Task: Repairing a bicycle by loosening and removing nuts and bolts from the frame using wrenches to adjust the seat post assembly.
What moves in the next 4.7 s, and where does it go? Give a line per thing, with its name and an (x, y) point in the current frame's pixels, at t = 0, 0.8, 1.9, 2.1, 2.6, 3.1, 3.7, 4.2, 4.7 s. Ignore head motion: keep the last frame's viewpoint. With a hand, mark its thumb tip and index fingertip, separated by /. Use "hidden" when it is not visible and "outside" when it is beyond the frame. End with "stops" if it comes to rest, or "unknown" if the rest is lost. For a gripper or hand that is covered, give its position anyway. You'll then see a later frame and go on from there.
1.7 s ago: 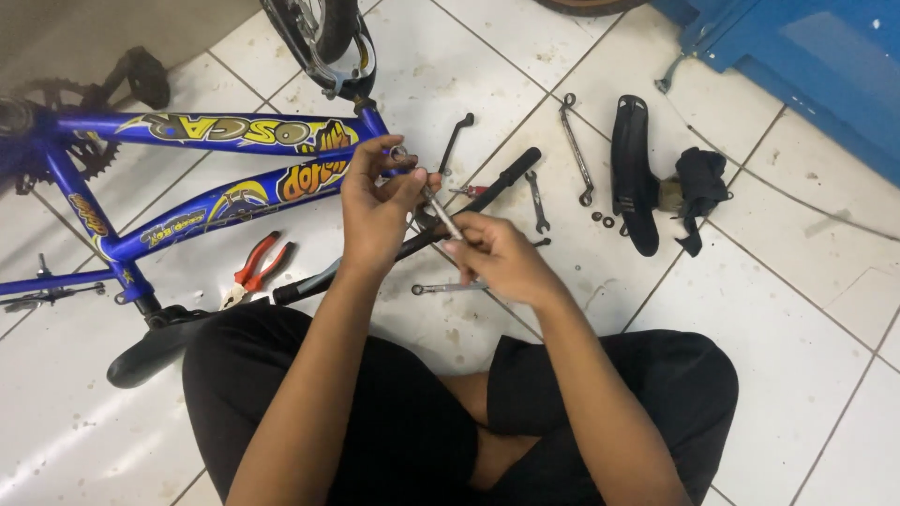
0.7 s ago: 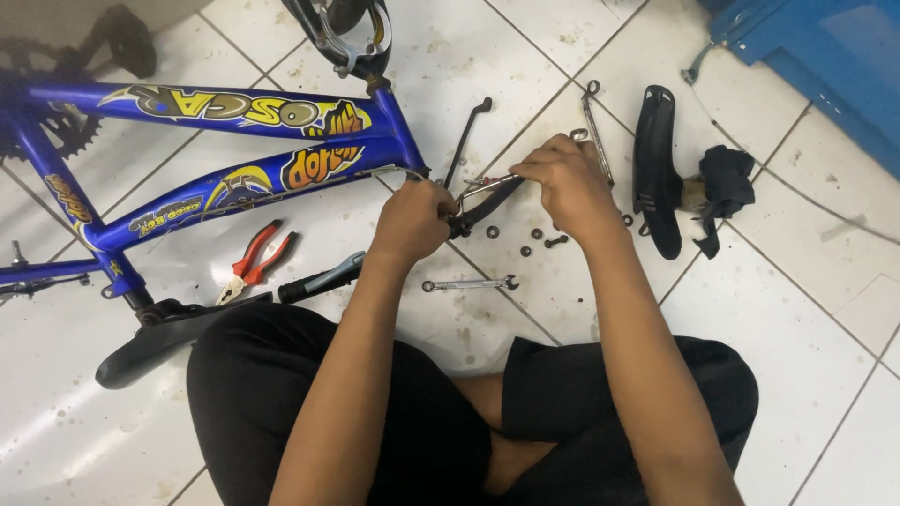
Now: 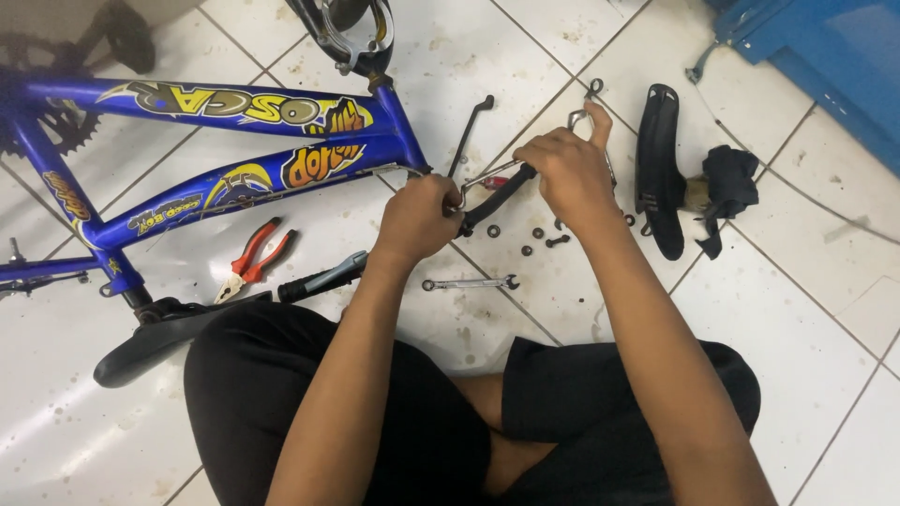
silver offset ring wrench: (519, 160) (541, 169) (507, 157) (508, 158) (511, 163) (481, 182) (483, 185) (498, 166) (519, 155)
left hand: (450, 219)/(458, 203) (468, 211)/(481, 189) (452, 223)/(455, 209) (457, 239)/(459, 215) (453, 240)/(451, 217) (457, 243)/(450, 213) (452, 228)/(454, 214) (461, 247)/(453, 207) (458, 241)/(454, 205)
right hand: (543, 157)/(520, 156) (513, 174)/(517, 169) (487, 165)/(487, 160) (486, 168)/(491, 162) (547, 131)/(519, 144) (469, 180)/(469, 190) (474, 196)/(469, 194) (488, 169)/(486, 169) (534, 145)/(528, 142)

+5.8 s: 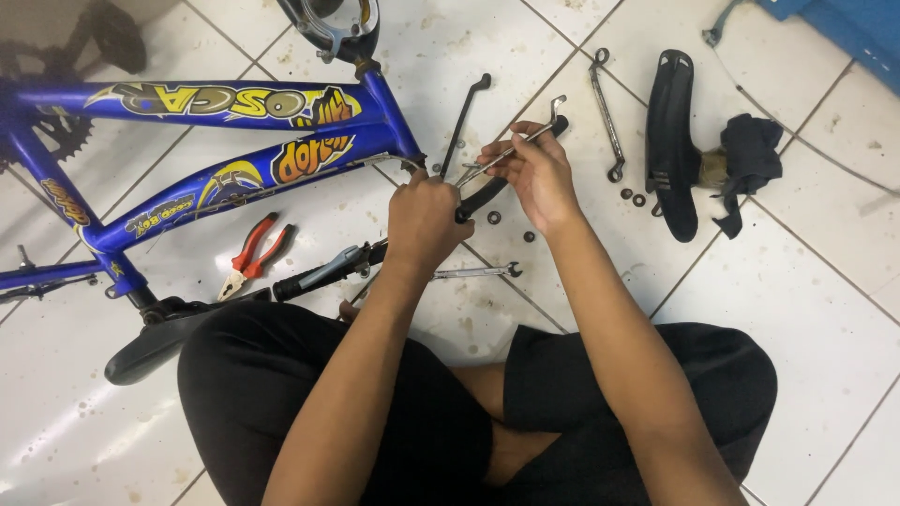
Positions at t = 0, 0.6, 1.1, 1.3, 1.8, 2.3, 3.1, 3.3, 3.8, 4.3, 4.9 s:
silver offset ring wrench: (510, 150) (497, 153) (441, 196) (433, 206) (443, 177) (507, 148) (508, 155) (509, 156) (512, 154) (511, 153) (454, 189)
left hand: (466, 225)/(450, 206) (464, 227)/(445, 210) (450, 217)/(438, 203) (446, 212)/(441, 198) (441, 202)/(444, 198) (446, 196)/(451, 180) (460, 222)/(461, 189) (465, 238)/(465, 185) (463, 231)/(463, 186) (464, 230)/(454, 208) (465, 214)/(453, 200)
right hand: (518, 136)/(516, 128) (488, 147)/(492, 155) (428, 195)/(433, 193) (418, 207)/(425, 200) (428, 188)/(432, 186) (518, 135)/(520, 129) (519, 139)/(519, 132) (522, 137)/(520, 130) (520, 135)/(538, 110) (513, 138)/(528, 131) (418, 219)/(440, 177)

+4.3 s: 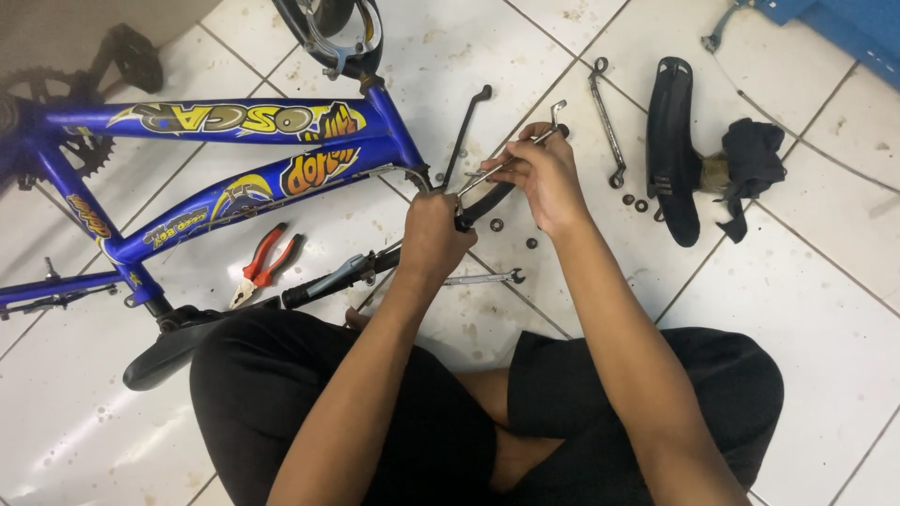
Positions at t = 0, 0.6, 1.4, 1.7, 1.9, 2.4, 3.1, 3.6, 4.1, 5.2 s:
silver offset ring wrench: (509, 157) (451, 194) (445, 191) (483, 151) (507, 149) (509, 154) (507, 157) stops
left hand: (465, 234)/(455, 212) (465, 218)/(453, 205) (435, 190)/(445, 188) (454, 186)/(450, 182) (461, 190)/(458, 186) (458, 195)/(456, 182) (461, 238)/(457, 195) (460, 239)/(454, 196) (463, 235)/(454, 199) (468, 235)/(456, 202)
right hand: (510, 142)/(525, 135) (415, 223)/(437, 182) (427, 194)/(426, 189) (479, 146)/(472, 137) (524, 134)/(519, 111) (525, 140)/(531, 109) (516, 138)/(532, 111) (507, 145)/(524, 116) (505, 155)/(529, 127) (496, 174)/(526, 136)

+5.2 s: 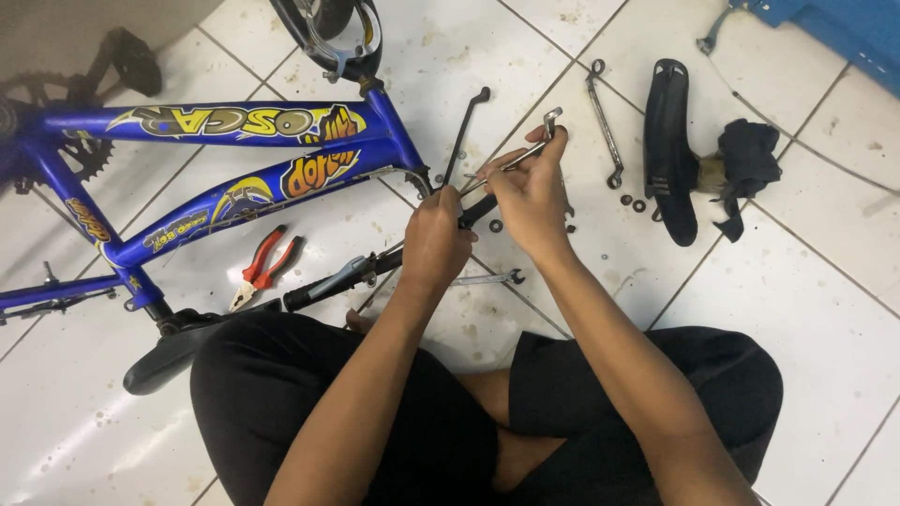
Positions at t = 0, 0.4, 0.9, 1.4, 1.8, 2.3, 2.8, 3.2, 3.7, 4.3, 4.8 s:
silver offset ring wrench: (509, 163) (506, 165) (496, 173) (495, 168) (491, 158) (503, 162) (505, 160) (506, 158) (508, 157) (514, 155) (516, 161)
left hand: (469, 236)/(457, 203) (467, 236)/(454, 200) (467, 235)/(452, 203) (470, 237)/(455, 201) (452, 198)/(457, 190) (460, 200)/(456, 188) (459, 207)/(457, 188) (473, 249)/(459, 190) (467, 234)/(461, 190) stops
right hand: (496, 175)/(526, 137) (494, 182)/(525, 141) (476, 195)/(507, 153) (486, 176)/(500, 141) (481, 162)/(487, 146) (513, 148)/(518, 136) (513, 146)/(517, 127) (511, 139)/(526, 120) (520, 134)/(526, 125) (513, 146)/(538, 132) (487, 173)/(533, 143)

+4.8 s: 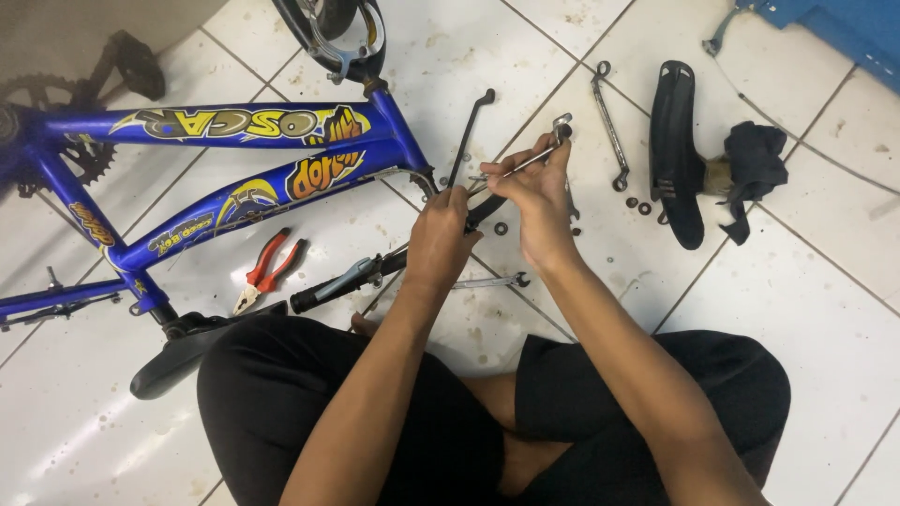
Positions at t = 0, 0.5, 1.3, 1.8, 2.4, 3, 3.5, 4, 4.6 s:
silver offset ring wrench: (520, 164) (496, 184) (498, 165) (516, 162) (511, 162) (510, 157) (511, 158) (512, 158) (522, 155)
left hand: (474, 239)/(464, 202) (471, 228)/(462, 202) (461, 209)/(468, 199) (464, 192)/(464, 186) (466, 204)/(468, 189) (475, 238)/(464, 188) (473, 234)/(469, 195) (478, 234)/(463, 194) (491, 233)/(484, 185)
right hand: (491, 177)/(537, 147) (458, 210)/(498, 172) (495, 157)/(489, 143) (545, 138)/(545, 119) (523, 150)/(547, 125) (521, 146)/(529, 125) (517, 153)/(524, 132) (512, 159)/(534, 137) (509, 160)/(533, 139)

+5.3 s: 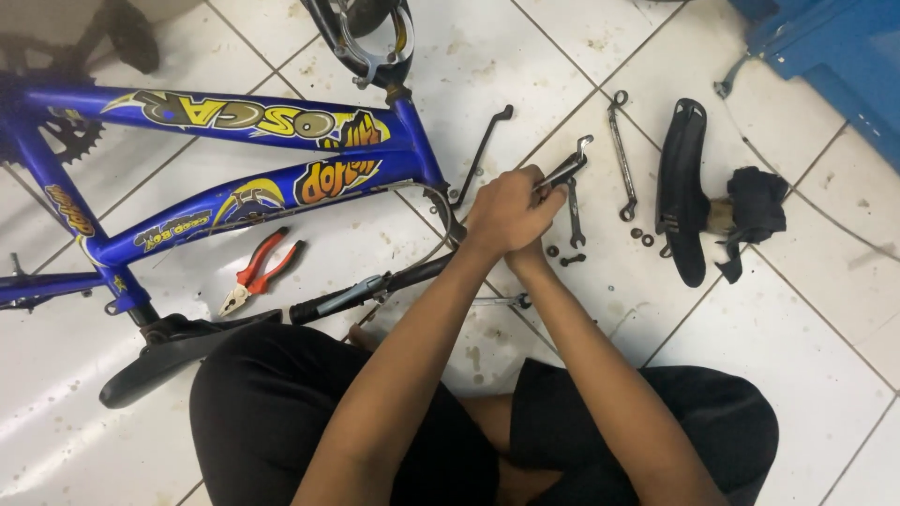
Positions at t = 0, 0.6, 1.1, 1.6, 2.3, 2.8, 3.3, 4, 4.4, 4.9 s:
silver offset ring wrench: (540, 183) (544, 189) (550, 190) (565, 200) (522, 207) (480, 252) (482, 244) (496, 232) (552, 183) (540, 187)
blue child's bicycle: (255, 201) (258, 206) (250, 208) (269, 204) (273, 211) (267, 222) (280, 245) (261, 226) (264, 225) (268, 218)
left hand: (556, 194)/(540, 194) (553, 192)/(545, 201) (565, 208)/(551, 207) (595, 196)/(572, 226) (542, 174)/(527, 218) (501, 242)/(493, 286) (488, 227)/(497, 261) (456, 243)/(472, 214) (479, 241)/(486, 226) (471, 244)/(481, 239)
right hand: (567, 184)/(541, 176) (575, 250)/(557, 245) (578, 283)/(563, 281) (533, 221)/(523, 226) (497, 209)/(503, 232) (497, 216)/(507, 237) (506, 230)/(484, 210) (487, 212)/(476, 213) (530, 190)/(532, 166) (518, 197)/(518, 173)

